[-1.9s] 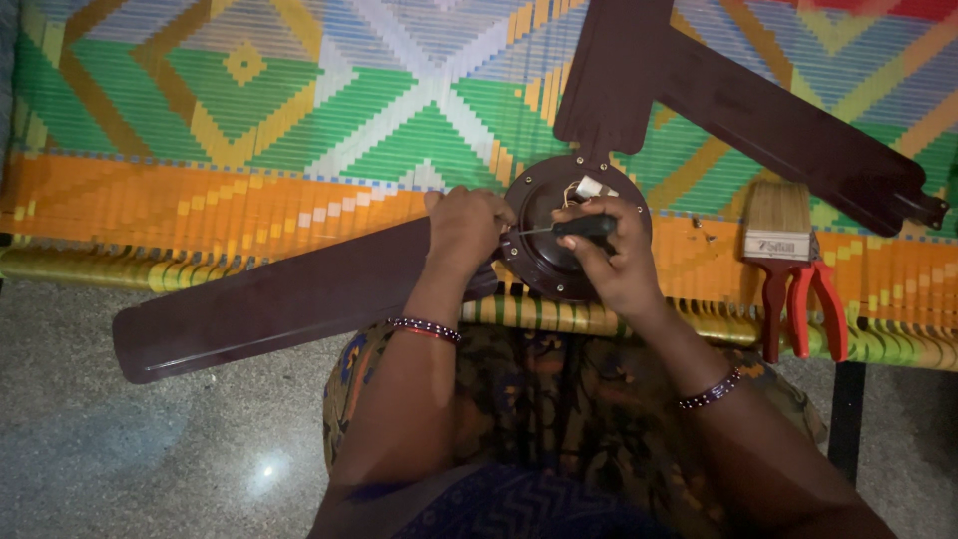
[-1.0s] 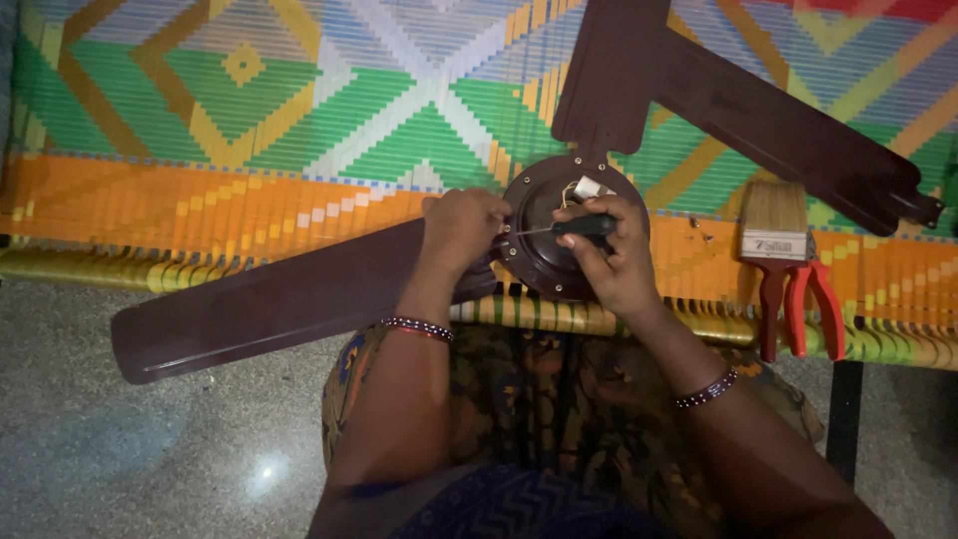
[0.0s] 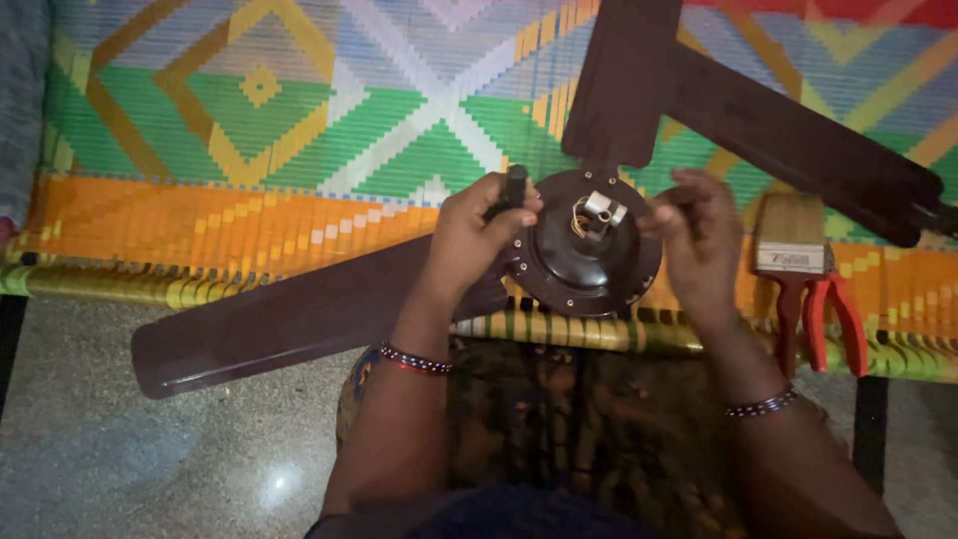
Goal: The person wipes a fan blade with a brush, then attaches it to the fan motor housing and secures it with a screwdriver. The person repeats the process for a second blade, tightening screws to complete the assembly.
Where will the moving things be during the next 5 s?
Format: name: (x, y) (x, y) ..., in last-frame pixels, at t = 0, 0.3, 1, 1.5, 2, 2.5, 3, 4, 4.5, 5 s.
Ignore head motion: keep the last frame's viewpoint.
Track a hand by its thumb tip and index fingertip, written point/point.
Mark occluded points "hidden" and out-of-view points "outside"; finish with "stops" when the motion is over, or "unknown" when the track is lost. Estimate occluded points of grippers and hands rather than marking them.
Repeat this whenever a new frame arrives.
black-handled screwdriver: (512, 195) (508, 197) (512, 204) (513, 210) (515, 212) (521, 215) (526, 216) (527, 219) (529, 211) (526, 206)
left hand: (533, 216)/(534, 189) (528, 218)/(527, 201) (529, 227)/(530, 211) (531, 231)/(534, 215) (534, 233)/(536, 219) (535, 236)/(539, 223) (534, 236)/(554, 209) (537, 234)/(541, 230) (550, 230)/(551, 197) (542, 221)/(540, 187)
right hand: (659, 206)/(672, 179) (691, 190)/(691, 176) (658, 203)/(659, 194) (656, 203)/(657, 194) (654, 204)/(655, 194) (654, 204)/(654, 194) (655, 204)/(654, 191) (656, 203)/(654, 192) (646, 205)/(647, 192) (642, 208)/(644, 195)

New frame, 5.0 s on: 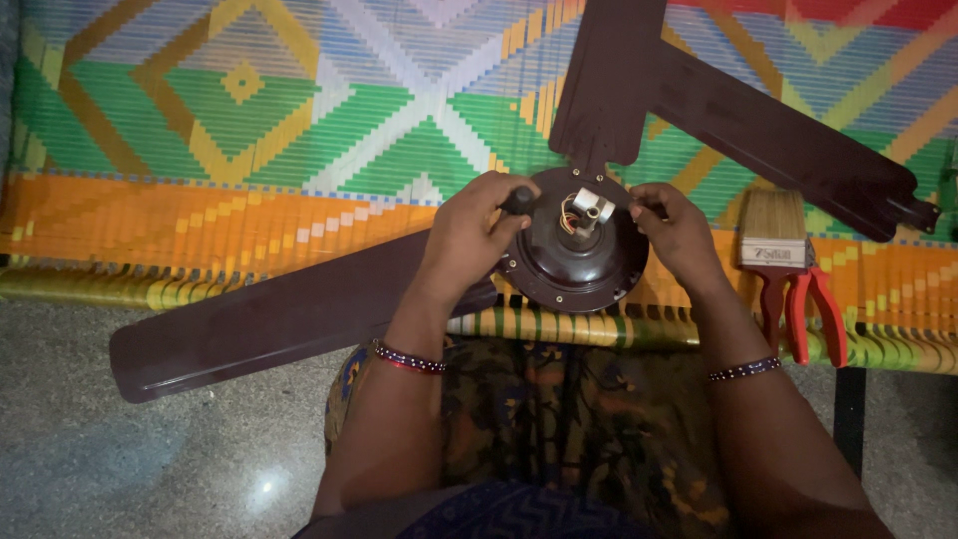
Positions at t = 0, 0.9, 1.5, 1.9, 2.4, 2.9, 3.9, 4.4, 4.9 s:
left hand: (534, 220)/(532, 186) (549, 240)/(510, 208) (534, 224)/(524, 202) (532, 223)/(526, 206) (525, 224)/(524, 207) (518, 230)/(527, 212) (524, 209)/(538, 183) (517, 218)/(531, 205) (522, 214)/(535, 191)

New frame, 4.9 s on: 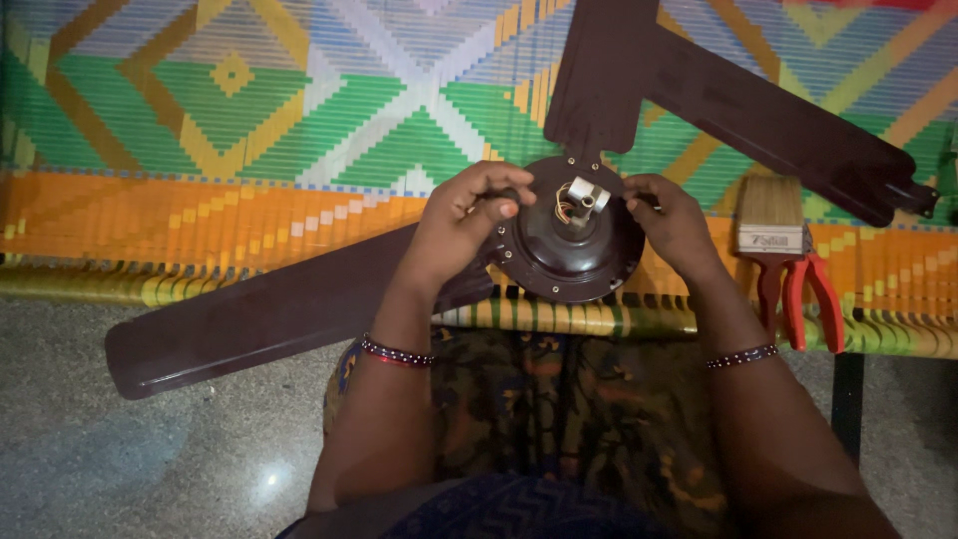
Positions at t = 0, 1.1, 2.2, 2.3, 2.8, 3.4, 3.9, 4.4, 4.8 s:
left hand: (514, 205)/(527, 181) (513, 180)/(528, 196) (499, 177)/(519, 186) (514, 180)/(516, 185) (506, 175)/(502, 185) (499, 166)/(508, 186) (487, 164)/(525, 213) (494, 166)/(511, 188) (480, 158)/(514, 182)

